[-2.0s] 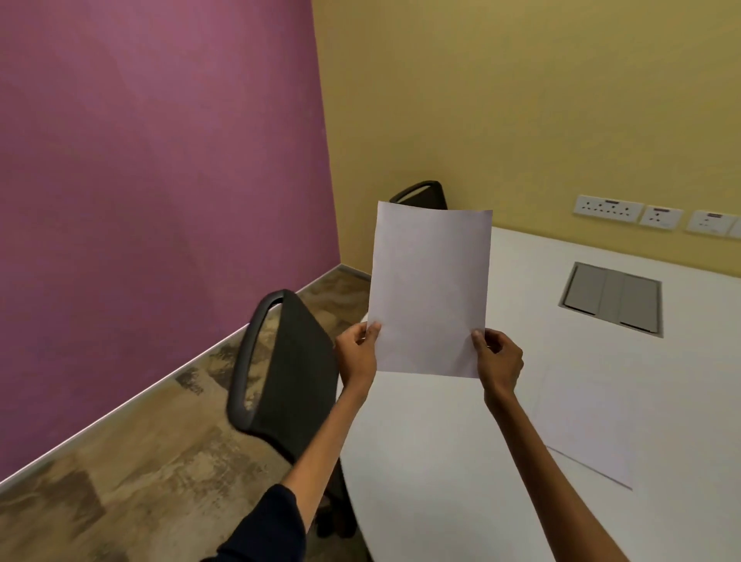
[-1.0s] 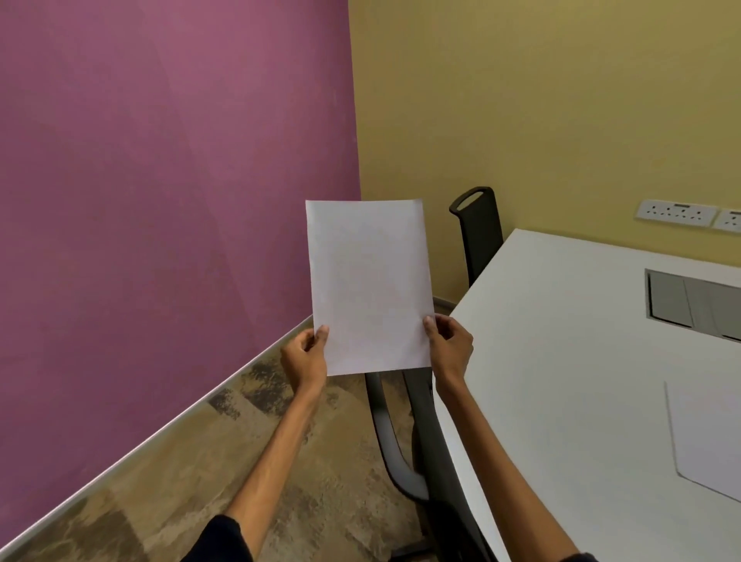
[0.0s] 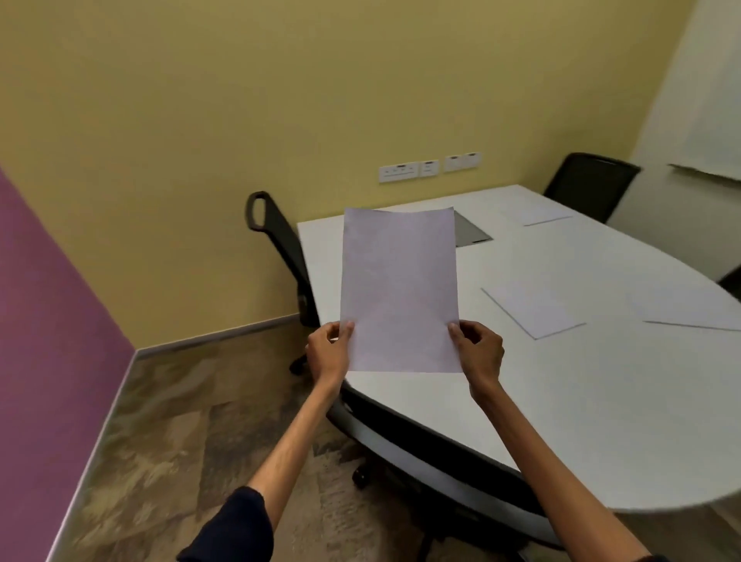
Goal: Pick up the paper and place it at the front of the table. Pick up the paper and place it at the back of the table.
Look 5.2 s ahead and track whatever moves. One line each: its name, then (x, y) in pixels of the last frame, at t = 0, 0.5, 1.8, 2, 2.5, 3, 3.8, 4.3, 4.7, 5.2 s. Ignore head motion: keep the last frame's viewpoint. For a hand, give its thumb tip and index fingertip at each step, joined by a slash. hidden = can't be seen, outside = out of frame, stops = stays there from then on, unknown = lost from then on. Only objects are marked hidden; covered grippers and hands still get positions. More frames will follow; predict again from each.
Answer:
white paper sheet: (401, 291) (475, 303) (472, 385) stops
left hand: (350, 321)/(352, 327) (424, 311)/(425, 318) (433, 385)/(421, 388) (436, 385)/(425, 379) (435, 400)/(452, 363) (432, 403)/(447, 366) (455, 353)/(452, 330) (491, 310)/(491, 286) (578, 315)/(570, 284) outside
right hand: (451, 325)/(453, 324) (511, 341)/(514, 343) (495, 421)/(504, 423) (496, 422)/(512, 421) (491, 426)/(509, 392) (491, 429)/(506, 392) (499, 366)/(520, 357) (534, 322)/(567, 309) (648, 336)/(691, 326) outside

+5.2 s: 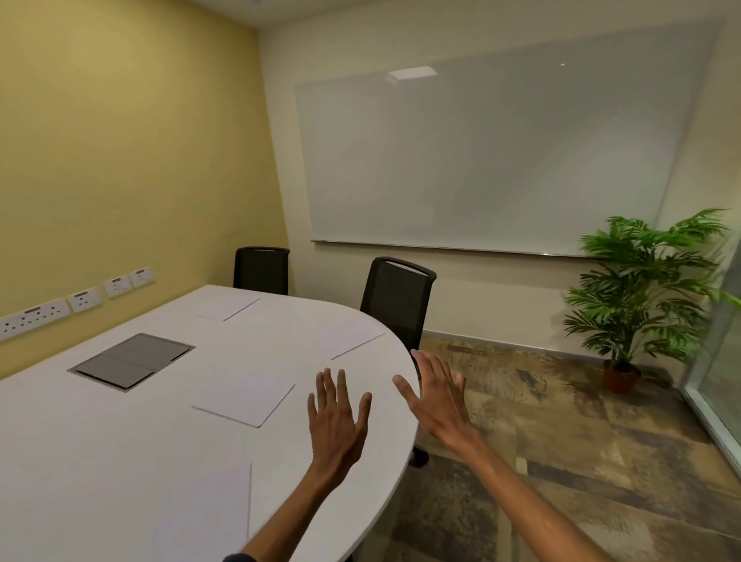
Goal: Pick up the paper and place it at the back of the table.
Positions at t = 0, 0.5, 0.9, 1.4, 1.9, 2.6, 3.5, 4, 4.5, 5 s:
white paper sheet: (245, 395) (245, 395) (245, 395) (245, 395) (245, 395) (251, 390) (190, 366) (114, 446) outside hidden
left hand: (365, 394)/(337, 368) (372, 360)/(345, 346) (332, 342)/(304, 338) (271, 379)/(246, 381) (252, 399)/(239, 415) (251, 411)/(254, 412) (201, 382)/(204, 385) (170, 474)/(173, 478) outside unknown
right hand: (397, 376)/(412, 350) (400, 344)/(406, 327) (362, 328)/(365, 317) (305, 344)/(305, 340) (282, 366)/(285, 364) (281, 376)/(282, 378) (244, 361)/(240, 361) (192, 405)/(180, 414) outside outside

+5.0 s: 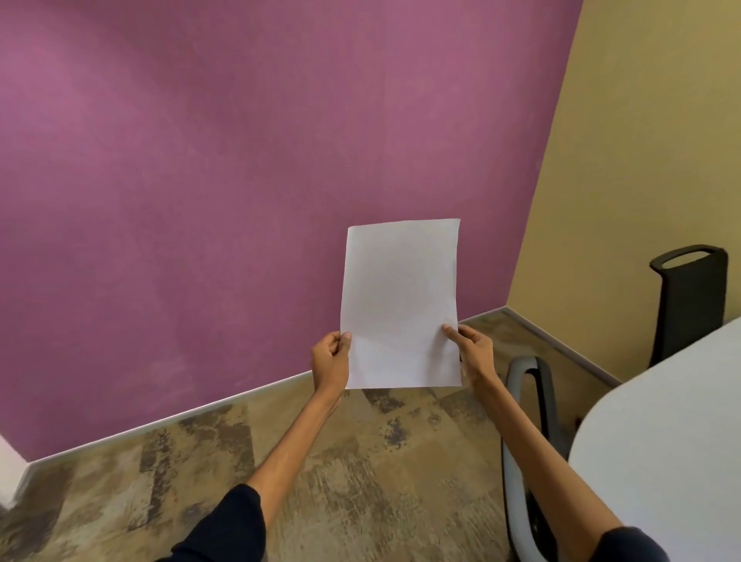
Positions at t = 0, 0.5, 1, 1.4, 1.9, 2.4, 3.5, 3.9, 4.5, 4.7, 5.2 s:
white paper sheet: (402, 305) (401, 252) (435, 218) (467, 210) (523, 200) (580, 202) outside outside outside outside outside
left hand: (349, 334)/(353, 342) (364, 271)/(367, 277) (401, 226)/(402, 232) (436, 216)/(432, 220) (494, 205)/(493, 208) (548, 203)/(549, 205) outside outside outside outside outside
right hand: (442, 328)/(440, 340) (434, 264)/(432, 270) (456, 233)/(453, 236) (482, 223)/(481, 224) (538, 208)/(536, 208) (588, 207)/(587, 207) outside outside outside outside outside

